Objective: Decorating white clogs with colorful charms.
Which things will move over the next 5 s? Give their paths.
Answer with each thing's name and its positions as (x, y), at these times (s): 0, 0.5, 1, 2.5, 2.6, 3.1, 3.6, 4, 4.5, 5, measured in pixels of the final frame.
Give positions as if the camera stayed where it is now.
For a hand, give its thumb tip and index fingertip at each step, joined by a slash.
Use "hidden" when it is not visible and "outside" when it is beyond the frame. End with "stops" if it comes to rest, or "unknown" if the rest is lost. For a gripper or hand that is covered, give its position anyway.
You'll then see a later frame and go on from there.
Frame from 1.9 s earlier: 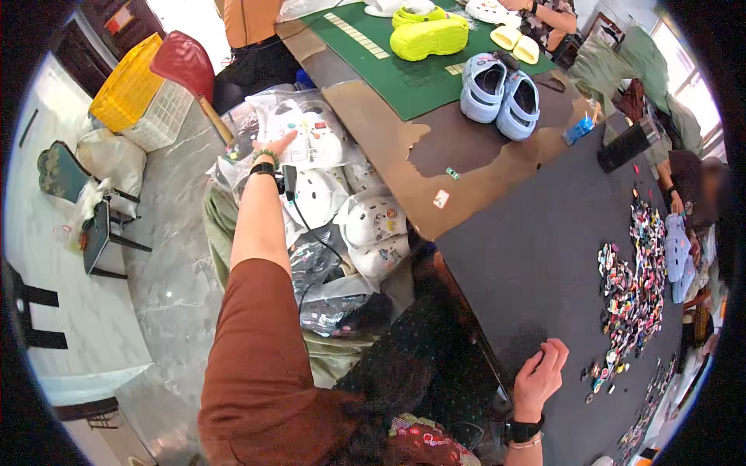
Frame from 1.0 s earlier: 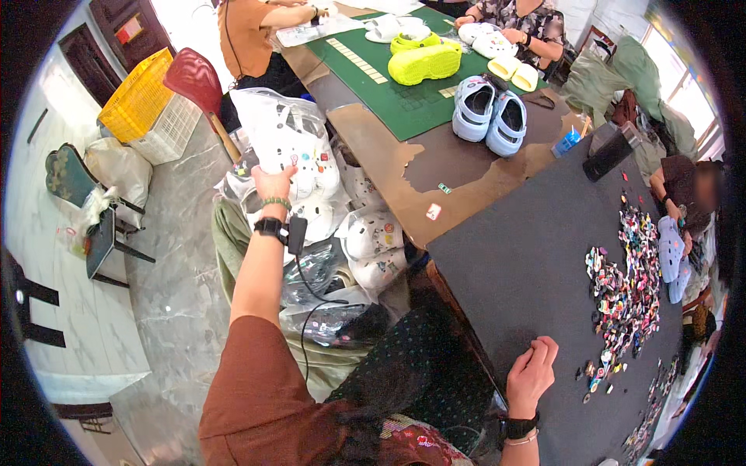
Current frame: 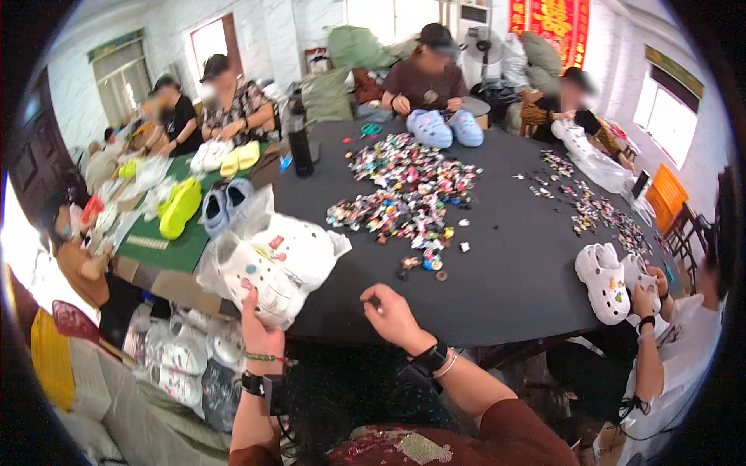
white clog with pink and blue charms: (259, 280) (326, 266) (344, 275) (332, 280) (334, 281) (333, 282) (332, 317) (323, 325) (328, 325) (323, 310)
white clog with red and orange charms: (297, 247) (337, 229) (331, 231) (302, 246) (303, 245) (315, 239) (322, 257) (314, 261) (313, 262) (308, 242)
clear plastic shoe bag: (268, 254) (315, 261) (319, 265) (310, 278) (312, 279) (320, 271) (320, 289) (345, 287) (377, 281) (385, 284)
left hand: (252, 291)/(257, 278) (362, 290)/(381, 288) (277, 355)/(291, 350) (274, 301)/(276, 277) (288, 290)/(289, 268) (313, 268)/(307, 258) (295, 302)/(298, 286) (283, 305)/(284, 298) (286, 309)/(290, 297) (297, 293)/(296, 273)
right hand: (367, 304)/(367, 297) (387, 261)/(390, 244) (407, 275)/(410, 262) (401, 251)/(398, 236) (400, 250)/(397, 236) (403, 253)/(397, 249) (396, 242)/(397, 249) (419, 232)/(425, 227) (436, 233)/(439, 226) (454, 253)/(453, 241)

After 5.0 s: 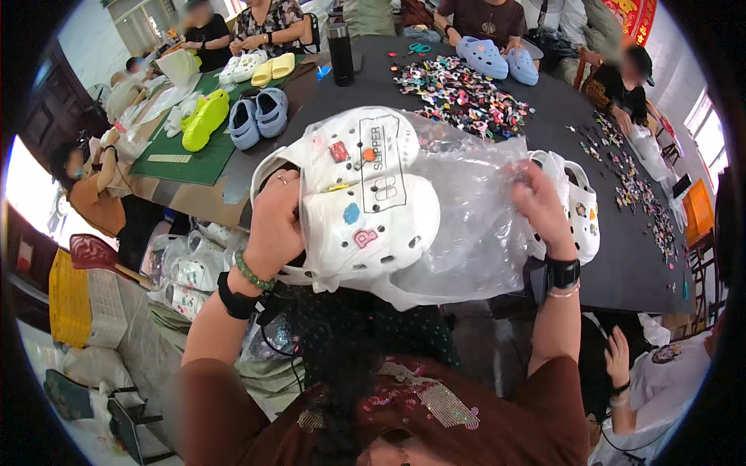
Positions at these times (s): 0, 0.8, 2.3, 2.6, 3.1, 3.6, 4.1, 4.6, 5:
white clog with pink and blue charms: (356, 231) (298, 205) (361, 197) stops
white clog with red and orange charms: (347, 149) (297, 145) (348, 155) stops
clear plastic shoe bag: (425, 210) (536, 195) (382, 285) (336, 287) (305, 305) (273, 254) (241, 242) (222, 226) (213, 217)
left hand: (327, 209)/(328, 186) (270, 189)/(264, 175) (372, 298)/(363, 281) (335, 271)/(324, 262) (362, 280)/(349, 261) (376, 286)/(346, 224) (262, 248)/(240, 223) (221, 249)/(210, 239) (200, 218)/(197, 215)
right hand: (507, 189)/(506, 175) (556, 182)/(560, 166) (392, 305)/(376, 285) (390, 302)/(378, 266) (402, 282)/(384, 248) (371, 268)/(377, 253) (413, 222)/(401, 207) (441, 214)/(437, 207) (440, 222)/(439, 215)

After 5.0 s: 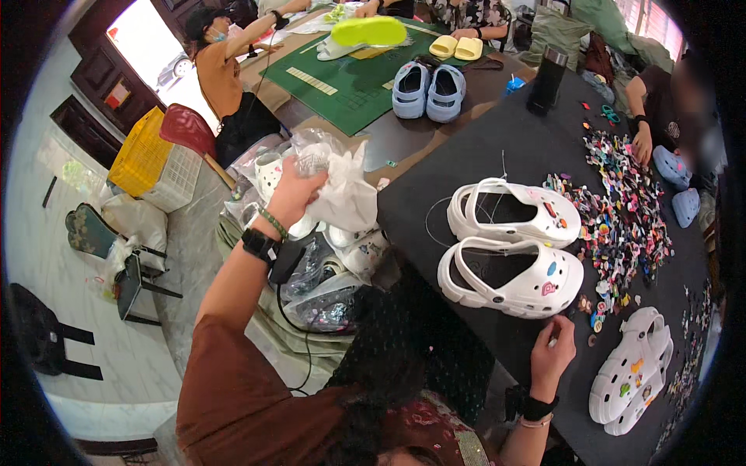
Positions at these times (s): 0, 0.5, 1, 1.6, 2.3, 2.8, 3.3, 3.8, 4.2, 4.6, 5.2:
white clog with pink and blue charms: (513, 277) (513, 277) (513, 277) (527, 281) (526, 287) (526, 291) (524, 290) (519, 287) (518, 284) stops
clear plastic shoe bag: (338, 181) (313, 39) (330, 109) stops
round red and white cross charm: hidden hidden hidden hidden hidden hidden hidden (576, 298) (566, 300) (555, 318) (552, 307)
left hand: (323, 174)/(319, 167) (342, 61)/(332, 50) (461, 244)/(477, 236) (555, 243)/(557, 256) (540, 286)/(544, 266) (541, 294)/(541, 280) (543, 296)/(544, 280) (539, 299)/(539, 284) (537, 305)/(536, 292) (536, 316)/(545, 301) (532, 318)/(535, 301)
right hand: (551, 325)/(555, 318) (545, 330)/(550, 324) (540, 316)/(545, 312) (536, 322)/(545, 314) (580, 332)/(585, 328) (608, 292)/(609, 292) (599, 296)/(607, 296) (580, 307)/(580, 296) (569, 311)/(574, 304) (563, 335)/(561, 317) (560, 315)/(565, 311)

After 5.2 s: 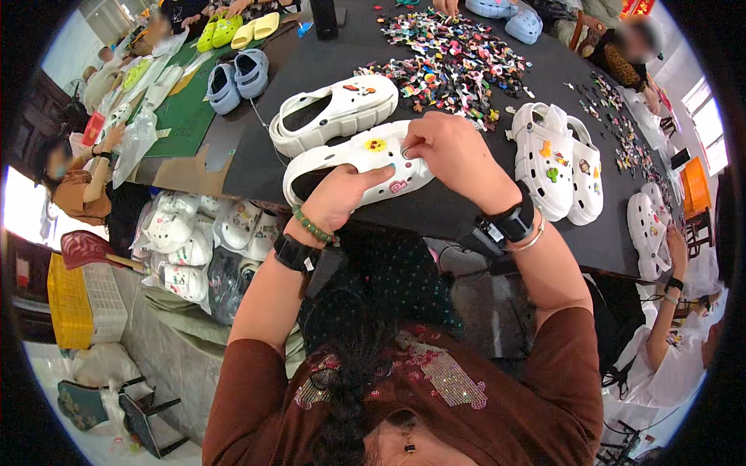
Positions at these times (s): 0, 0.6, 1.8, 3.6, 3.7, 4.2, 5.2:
white clog with pink and blue charms: (364, 163) (362, 164) (349, 153) (352, 148) stops
white clog with red and orange charms: (335, 111) (335, 111) (335, 111) (356, 99) (353, 100) (355, 100) (350, 95)
round red and white cross charm: (407, 153) (408, 153) (362, 119) stops
small dark and white charm: hidden hidden hidden hidden (430, 74) (390, 73) (372, 82)
left hand: (392, 171)/(393, 161) (392, 169)/(392, 159) (335, 134)/(321, 146) (349, 90)/(351, 96) (345, 99)/(345, 102) (349, 102)/(349, 103) (356, 107)/(358, 104)
right hand: (415, 151)/(416, 145) (412, 149)/(415, 142) (468, 166)/(470, 163) (430, 88)/(433, 82) (429, 80)/(432, 74) (393, 81)/(394, 76) (375, 92)/(377, 68)

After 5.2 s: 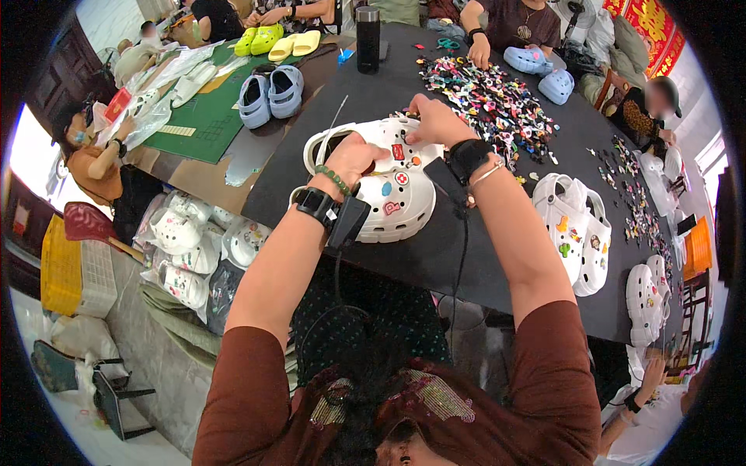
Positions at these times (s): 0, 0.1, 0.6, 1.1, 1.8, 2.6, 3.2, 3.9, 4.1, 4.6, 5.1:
left hand: (389, 154)/(390, 150) (389, 155)/(391, 149) (385, 154)/(389, 146) (392, 157)/(395, 149) (386, 153)/(386, 153) (387, 154)/(388, 155) (383, 142)/(382, 148) (315, 180)/(340, 152) (293, 192)/(307, 165) (287, 161)/(290, 148) (309, 194)/(327, 146)
right hand: (408, 140)/(414, 115) (407, 144)/(413, 117) (408, 143)/(417, 122) (410, 148)/(422, 126) (413, 138)/(415, 134) (408, 142)/(414, 121) (418, 139)/(424, 122) (456, 234)/(459, 228) stops

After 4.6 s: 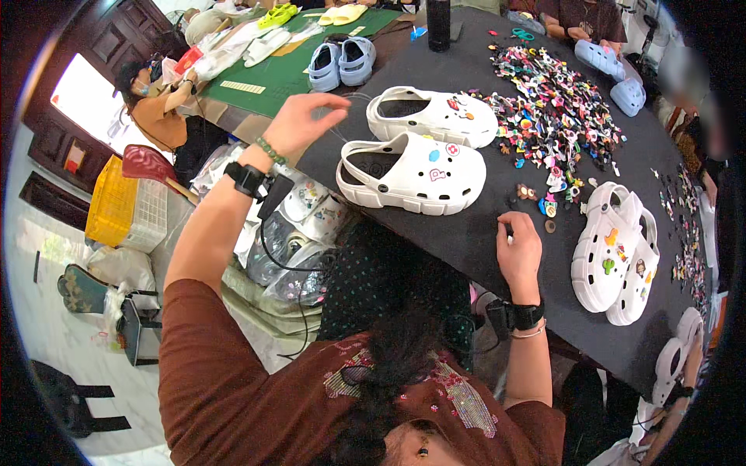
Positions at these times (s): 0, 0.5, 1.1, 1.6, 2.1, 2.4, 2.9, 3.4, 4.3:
white clog with pink and blue charms: (414, 174) (414, 174) (418, 164) (408, 177) (349, 146) (309, 111) (297, 39) (294, 49) (294, 49)
white clog with red and orange charms: (432, 116) (432, 116) (427, 116) (421, 122) (341, 97) (287, 86) (270, 48) stops
round red and white cross charm: (452, 150) (452, 150) (450, 137) (450, 150) (365, 99) hidden hidden hidden hidden
left hand: (342, 120)/(347, 109) (362, 156)/(385, 112) (373, 142)/(372, 128) (387, 159)/(389, 143) (328, 147)/(325, 136) (283, 126)/(282, 123) (273, 38)/(259, 44) (333, 137)/(330, 120) (394, 164)/(387, 143)
right hand: (503, 225)/(505, 219) (503, 225)/(504, 220) (501, 224)/(502, 220) (504, 228)/(504, 224) (507, 229)/(508, 223) (508, 238)/(509, 231) (509, 244)/(509, 234) (508, 239)/(507, 232) (630, 270)/(643, 229)

